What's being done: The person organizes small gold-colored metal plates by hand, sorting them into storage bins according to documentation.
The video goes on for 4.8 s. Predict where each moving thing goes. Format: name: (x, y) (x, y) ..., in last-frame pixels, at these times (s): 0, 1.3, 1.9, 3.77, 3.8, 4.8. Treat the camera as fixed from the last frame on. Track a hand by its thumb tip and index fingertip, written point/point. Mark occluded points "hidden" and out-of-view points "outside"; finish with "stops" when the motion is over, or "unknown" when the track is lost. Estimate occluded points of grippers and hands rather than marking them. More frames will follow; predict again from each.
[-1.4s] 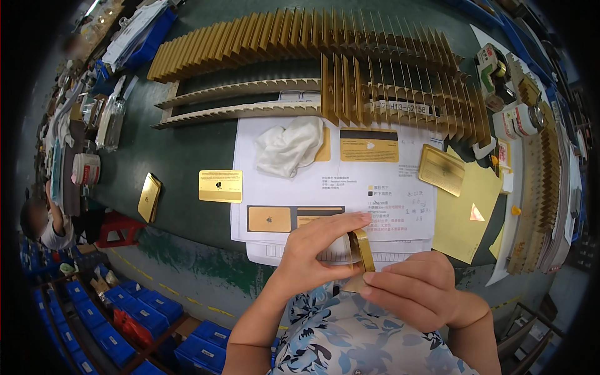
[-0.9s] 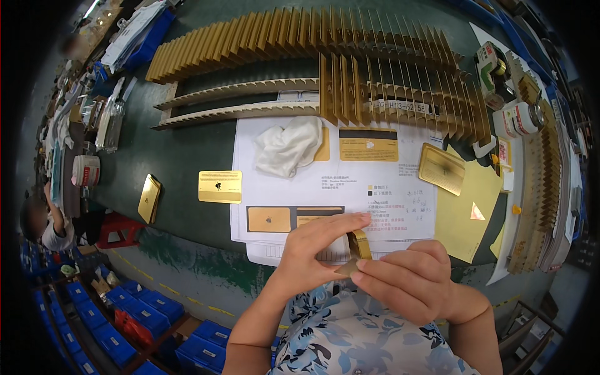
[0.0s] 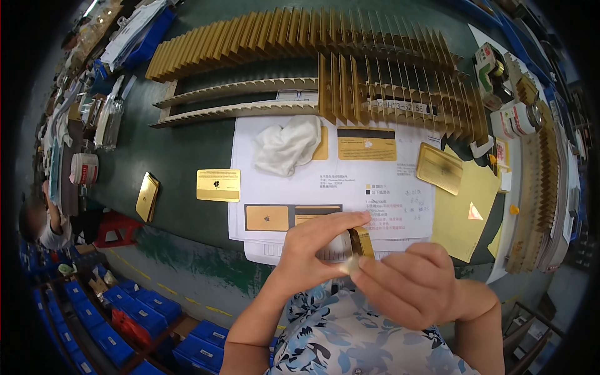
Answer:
stack of gold metal cards: (361, 244) (365, 246) (359, 243) (359, 254) (359, 254) (354, 257)
small triangular metal scraper: (349, 265) (355, 293) (356, 262) (359, 222) (359, 222) hidden
left hand: (356, 255)/(363, 218) (360, 258)/(367, 217) (358, 260)/(363, 217) (353, 270)/(357, 220) (353, 270)/(357, 219) (358, 273)/(355, 223)
right hand: (377, 286)/(363, 274) (382, 300)/(372, 294) (375, 274)/(364, 264) (359, 287)/(352, 231) stops

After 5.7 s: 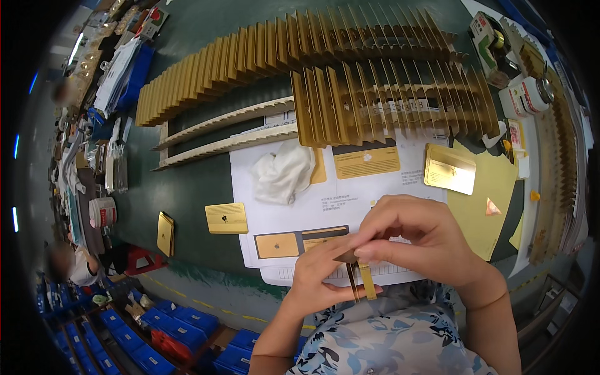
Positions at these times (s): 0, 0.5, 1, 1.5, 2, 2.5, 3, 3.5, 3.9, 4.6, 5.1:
small triangular metal scraper: (346, 257) (349, 252) (346, 259) (346, 265) (348, 259) (347, 264) (348, 259) (347, 259) (347, 259) (377, 242) (361, 257)
right hand: (368, 253)/(356, 246) (363, 251)/(350, 241) (362, 255)/(352, 244) (363, 258)/(353, 248) (363, 254)/(354, 244) (362, 256)/(355, 242) (363, 256)/(357, 245) (363, 256)/(357, 245) (361, 256)/(356, 245) (386, 247)/(378, 236) (371, 263)/(370, 255)

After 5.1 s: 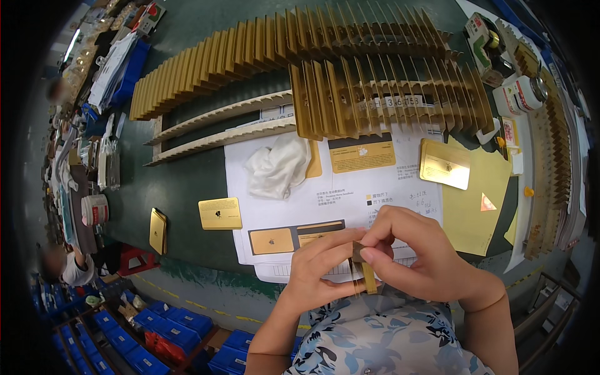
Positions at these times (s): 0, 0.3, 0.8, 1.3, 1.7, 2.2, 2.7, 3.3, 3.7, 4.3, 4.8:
small triangular metal scraper: (359, 251) (359, 249) (359, 250) (359, 249) (358, 250) (357, 251) (356, 248) (356, 248) (385, 242) (385, 255) (411, 230)
right hand: (369, 257)/(368, 249) (367, 255)/(368, 247) (366, 255)/(367, 248) (366, 255)/(368, 248) (366, 254)/(369, 250) (366, 255)/(369, 250) (364, 254)/(367, 248) (363, 254)/(366, 248) (391, 248)/(387, 237) (393, 256)/(387, 244) (378, 297)/(357, 251)

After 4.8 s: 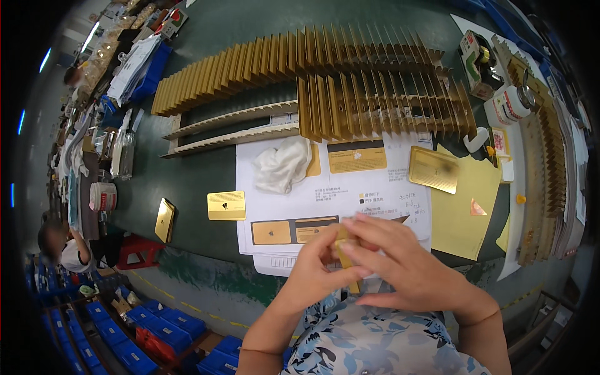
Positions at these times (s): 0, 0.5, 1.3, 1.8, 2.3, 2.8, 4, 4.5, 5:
stack of gold metal cards: (348, 262) (372, 263) (351, 256) (354, 256) (352, 256) (348, 257) (347, 256) (349, 255) (354, 254)
small triangular metal scraper: (399, 220) (399, 220) (399, 220) (399, 220) (399, 220) (399, 220) (367, 246) (388, 219) (382, 220)
left hand: (367, 270)/(358, 230) (356, 276)/(352, 230) (359, 270)/(360, 224) (359, 272)/(357, 228) (359, 271)/(352, 226) (365, 271)/(360, 225) stops
right hand: (368, 291)/(347, 237) (366, 308)/(360, 208) (366, 277)/(351, 225) (369, 276)/(354, 228) (368, 275)/(355, 227) (393, 252)/(388, 216) (388, 271)/(374, 252) (389, 261)/(378, 230) (374, 284)/(367, 229)

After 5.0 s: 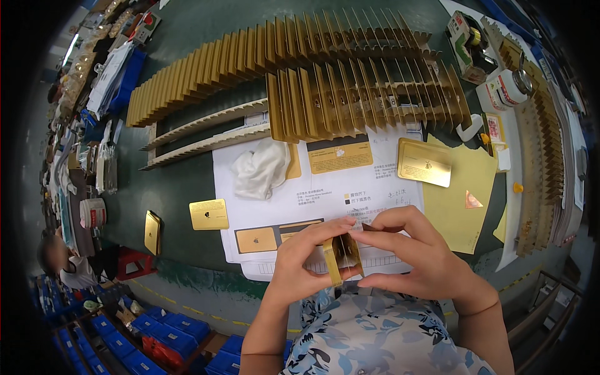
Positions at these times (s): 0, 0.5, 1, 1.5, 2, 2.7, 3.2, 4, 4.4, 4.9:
small triangular metal scraper: (368, 228) (359, 263) (364, 279) (362, 260) (370, 277) (364, 287) (360, 293) (348, 268) (347, 264) (344, 255)
right hand: (365, 289)/(354, 236) (386, 273)/(373, 259) (384, 286)/(374, 275) (384, 281)/(373, 266) (388, 289)/(380, 275) (384, 284)/(374, 270) (385, 298)/(374, 287) (376, 288)/(366, 279) (380, 283)/(366, 271) (379, 277)/(365, 268)

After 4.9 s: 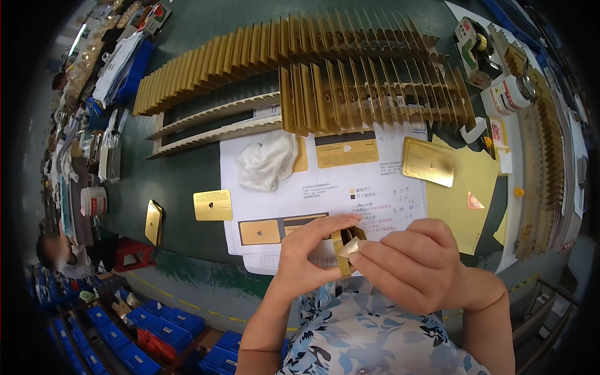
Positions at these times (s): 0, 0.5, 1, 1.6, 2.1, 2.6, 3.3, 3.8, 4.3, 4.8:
small triangular metal scraper: (349, 248) (403, 228) (357, 221) (362, 222) (362, 217) (362, 222) (365, 217) (364, 252) (362, 288) (351, 264)
right hand: (382, 271)/(369, 261) (408, 255)/(390, 241) (360, 286)/(343, 233) (362, 285)/(346, 234) (365, 279)/(346, 226) (360, 284)/(348, 236) (361, 287)/(350, 227) (383, 287)/(372, 272) (382, 296)/(370, 288) (377, 282)/(364, 268)

